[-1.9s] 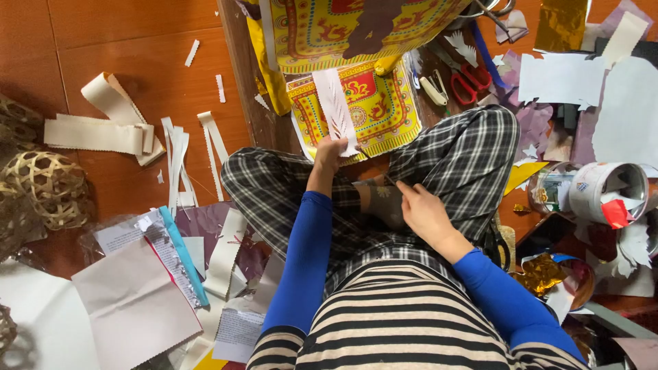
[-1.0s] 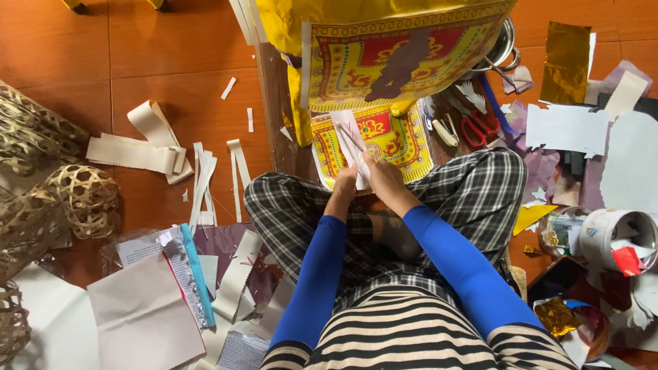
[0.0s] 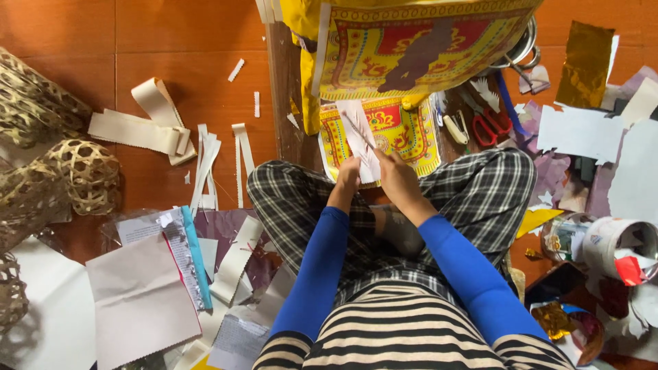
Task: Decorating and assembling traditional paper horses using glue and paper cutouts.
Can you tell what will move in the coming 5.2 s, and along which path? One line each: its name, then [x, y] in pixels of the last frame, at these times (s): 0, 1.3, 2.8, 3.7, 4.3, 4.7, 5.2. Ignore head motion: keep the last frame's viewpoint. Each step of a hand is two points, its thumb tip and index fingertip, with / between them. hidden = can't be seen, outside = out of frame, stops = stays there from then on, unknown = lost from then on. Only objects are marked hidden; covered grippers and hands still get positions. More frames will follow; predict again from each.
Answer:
pink fringed paper mane with white back: [359, 140] [354, 133] outside hidden hidden hidden outside
pair of dark glue sticks: [361, 134] [528, 104] [530, 88] stops
left hand: [360, 155]/[366, 156] [361, 147]/[367, 137] [66, 108]/outside unknown
right hand: [382, 162]/[377, 146] [509, 144]/[515, 129] outside unknown

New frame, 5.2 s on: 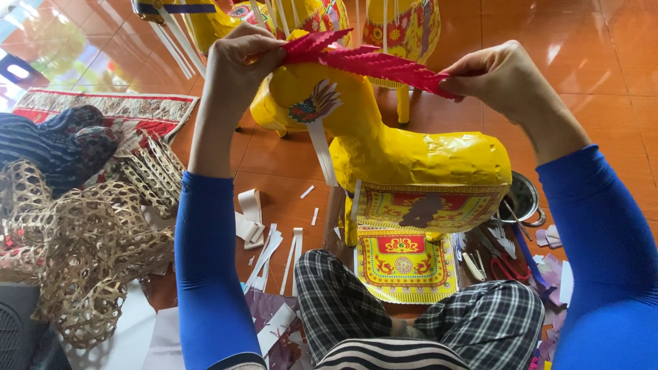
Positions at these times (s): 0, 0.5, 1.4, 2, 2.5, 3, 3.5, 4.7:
pink fringed paper mane with white back: [368, 62] [346, 69] [337, 72] [334, 70] [332, 70] [329, 71] [335, 65] [423, 76]
yellow paper horse: [413, 164] [413, 164] [413, 164] [413, 164] [413, 164] [413, 164] [413, 164] [448, 168]
left hand: [286, 54]/[286, 43] [279, 57]/[280, 47] [274, 61]/[274, 50] [269, 60]/[272, 47] [271, 59]/[272, 50] [264, 60]/[263, 49] [270, 54]/[279, 34] [353, 242]/[352, 236]
right hand: [443, 85]/[439, 78] [413, 113]/[408, 106] [373, 130]/[372, 124] [373, 137]/[373, 132] [364, 112]/[368, 93] [368, 135]/[367, 121] [372, 128]/[380, 104] [354, 260]/[347, 242]

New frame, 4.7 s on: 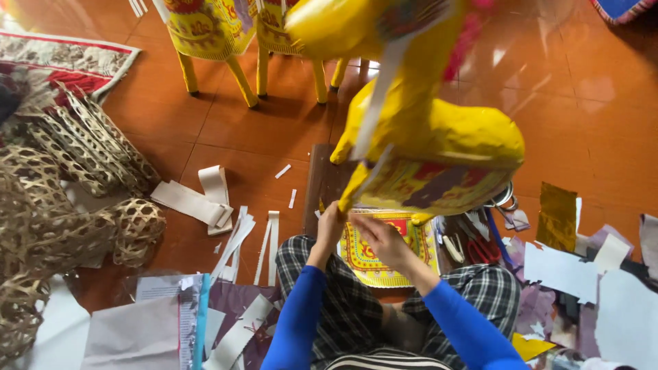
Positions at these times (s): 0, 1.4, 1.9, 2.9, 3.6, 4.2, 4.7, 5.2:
yellow paper horse: [432, 139] [405, 124] [385, 138] [367, 128] [361, 132] [383, 117] [386, 112] [380, 113]
pair of dark glue sticks: [487, 181] [487, 181] [488, 174] [491, 170] [483, 169] [487, 204] [574, 47] [568, 72]
left hand: [344, 211]/[343, 204] [341, 210]/[332, 200] [331, 216]/[332, 205] [313, 214]/[317, 203] [315, 212]/[317, 204] [334, 207]/[331, 189] [338, 198]/[331, 184] [331, 200]/[326, 186]
right hand: [358, 226]/[349, 208] [442, 166]/[451, 151] [476, 195]/[487, 179] [496, 187]/[497, 180] [487, 190]/[486, 192] [500, 223]/[498, 219] [554, 125]/[552, 126] [551, 133]/[562, 126]

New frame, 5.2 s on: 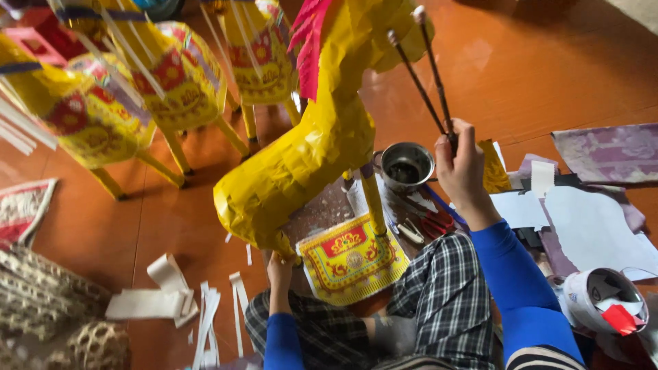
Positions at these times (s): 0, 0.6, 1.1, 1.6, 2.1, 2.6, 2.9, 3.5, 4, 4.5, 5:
yellow paper horse: [303, 159] [317, 151] [319, 150] [315, 150] [312, 157] [292, 177] stops
pair of dark glue sticks: [428, 84] [281, 234] [380, 186] [312, 211] [314, 225] [414, 148] [409, 152] [410, 172] [367, 245] [382, 271] [378, 290]
left hand: [295, 253]/[284, 242] [295, 252]/[284, 244] [295, 251]/[285, 244] [294, 249]/[284, 240] [300, 249]/[291, 244] [321, 256]/[314, 260] [321, 259]/[316, 262] [334, 273]/[321, 246] [321, 263]/[319, 245] stops
right hand: [440, 135]/[446, 126] [309, 252]/[302, 237] [377, 217]/[385, 199] [341, 240]/[336, 228] [344, 241]/[337, 227] [428, 155]/[432, 157] [424, 159]/[427, 162] [429, 167]/[430, 168] [389, 257]/[383, 245] [402, 293]/[393, 276] [402, 314]/[397, 293]

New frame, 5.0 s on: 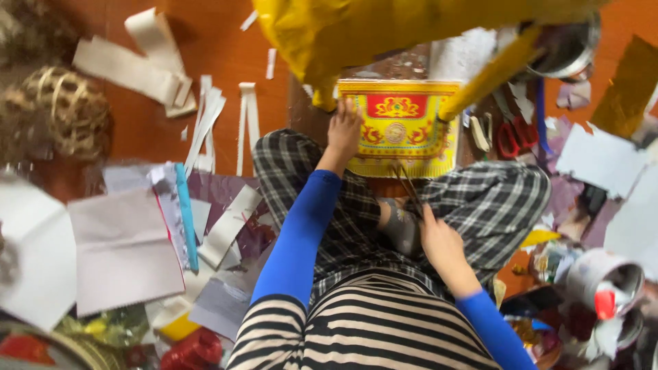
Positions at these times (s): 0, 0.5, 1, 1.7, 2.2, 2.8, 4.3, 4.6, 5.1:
pair of dark glue sticks: [408, 188] [405, 126] [506, 155] [526, 53] [532, 65] [538, 80] stops
narrow white paper tassel strips: hidden hidden [193, 101] [242, 102] [436, 104] outside outside stops
left hand: [357, 126]/[360, 105] [337, 142]/[336, 129] [205, 115]/[198, 108] [218, 119]/[220, 111] [483, 111]/[490, 98] unknown
right hand: [422, 225]/[428, 203] [404, 162]/[411, 140] [479, 196]/[488, 180] [529, 73]/[546, 63] [554, 101]/[552, 86] unknown

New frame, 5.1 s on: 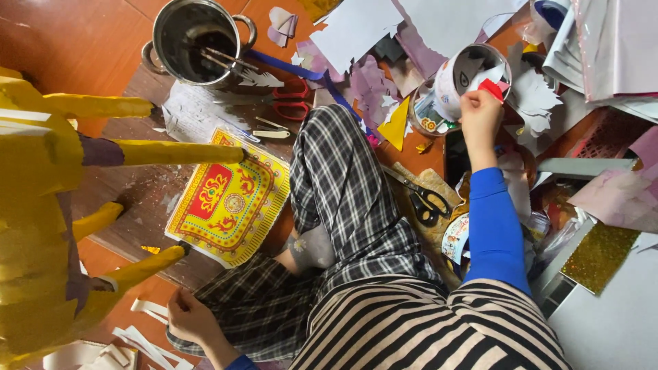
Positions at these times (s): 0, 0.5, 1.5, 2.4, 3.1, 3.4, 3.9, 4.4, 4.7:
pair of dark glue sticks: [228, 62] [228, 62] [228, 62] [204, 45] [270, 203] [260, 237] [268, 224] [263, 146] [176, 68]
small white-backed paper cutout: hidden hidden [255, 215] [239, 225] [212, 220] [213, 236] [214, 233] [208, 212] [198, 201]
left hand: [182, 289]/[180, 291] [186, 290]/[185, 293] [250, 222]/[249, 205] [242, 230]/[238, 222] [224, 237]/[198, 213] [225, 249]/[199, 224] [219, 248]/[193, 222] [213, 229]/[197, 206] [199, 222]/[189, 200]
right hand: [461, 99]/[461, 96] [425, 112]/[425, 115] [270, 227]/[255, 218] [231, 51]/[230, 47] [316, 209]/[309, 205] [309, 235]/[300, 228] [307, 219]/[298, 214] [292, 161]/[283, 150] [223, 100]/[201, 73]

